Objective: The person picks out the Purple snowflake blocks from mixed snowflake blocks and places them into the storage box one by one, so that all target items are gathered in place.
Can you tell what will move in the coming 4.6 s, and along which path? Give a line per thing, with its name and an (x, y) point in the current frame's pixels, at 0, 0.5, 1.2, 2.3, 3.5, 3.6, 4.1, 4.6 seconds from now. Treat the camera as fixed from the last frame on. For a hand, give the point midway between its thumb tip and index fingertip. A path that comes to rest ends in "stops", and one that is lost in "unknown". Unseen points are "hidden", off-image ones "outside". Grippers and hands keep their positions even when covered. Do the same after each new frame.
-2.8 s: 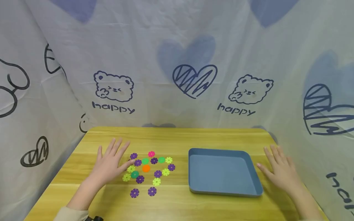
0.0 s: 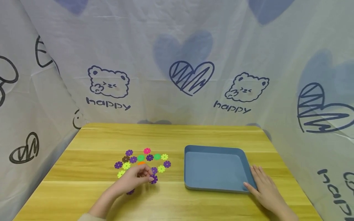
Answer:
purple snowflake block: (154, 179) (174, 166) (204, 153) (234, 158) (232, 159) stops
left hand: (153, 174) (172, 161) (201, 150) (230, 153) (224, 153) (223, 153) (201, 157) (166, 159)

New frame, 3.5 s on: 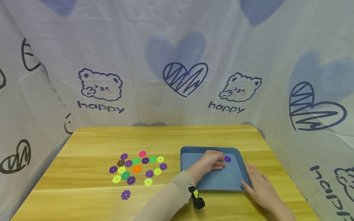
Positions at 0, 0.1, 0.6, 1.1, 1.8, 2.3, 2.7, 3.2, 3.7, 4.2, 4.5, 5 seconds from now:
purple snowflake block: (126, 195) (126, 195) (126, 195) (126, 195) (126, 195) (126, 195) (125, 195) (133, 191) (150, 183) (173, 171) (187, 162) (206, 152)
left hand: (220, 153) (219, 153) (197, 158) (162, 161) (128, 179) (129, 186) (128, 191) (132, 187) (148, 179) (169, 167) (183, 159) (202, 151)

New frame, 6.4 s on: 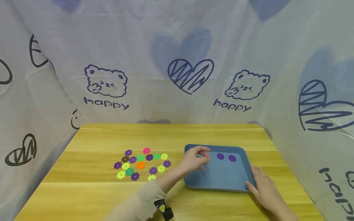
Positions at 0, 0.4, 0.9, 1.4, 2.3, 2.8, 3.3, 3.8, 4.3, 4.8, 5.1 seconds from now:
dark purple snowflake block: (135, 176) (135, 176) (135, 176) (135, 176) (136, 175) (149, 166) (167, 155) (190, 151) (206, 150) (207, 155) (208, 156)
left hand: (208, 153) (182, 161) (147, 163) (139, 171) (138, 172) (148, 162) (164, 152) (187, 148) (202, 147) (206, 152) (204, 151)

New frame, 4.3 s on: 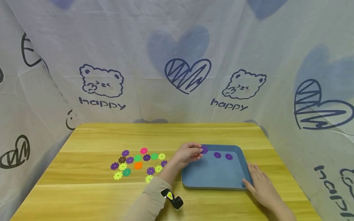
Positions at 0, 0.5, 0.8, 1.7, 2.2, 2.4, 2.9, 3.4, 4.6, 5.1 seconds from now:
purple snowflake block: (150, 171) (150, 171) (150, 171) (150, 171) (150, 171) (150, 171) (150, 169) (154, 165) (195, 149) (198, 152)
left hand: (200, 147) (203, 152) (202, 151) (166, 153) (156, 163) (155, 165) (154, 166) (157, 161) (191, 146) (194, 150)

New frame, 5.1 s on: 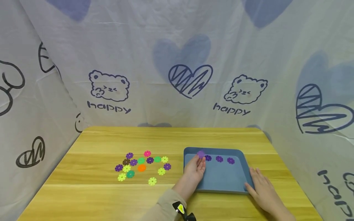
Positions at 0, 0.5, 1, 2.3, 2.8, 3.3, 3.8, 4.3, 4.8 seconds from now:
purple snowflake block: (167, 166) (167, 166) (167, 166) (167, 166) (167, 164) (166, 162) (181, 153) (209, 144) (228, 158)
left hand: (197, 152) (194, 156) (190, 151) (170, 162) (168, 162) (167, 158) (180, 148) (207, 141) (224, 154)

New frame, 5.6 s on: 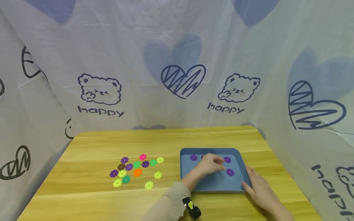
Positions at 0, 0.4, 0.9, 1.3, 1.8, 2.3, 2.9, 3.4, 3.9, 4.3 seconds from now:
dark purple snowflake block: (145, 164) (145, 164) (145, 164) (145, 164) (145, 164) (145, 162) (164, 159) (191, 159) (210, 160) (217, 168)
left hand: (221, 162) (209, 158) (174, 155) (156, 156) (148, 160) (147, 160) (164, 156) (190, 155) (207, 156) (213, 163)

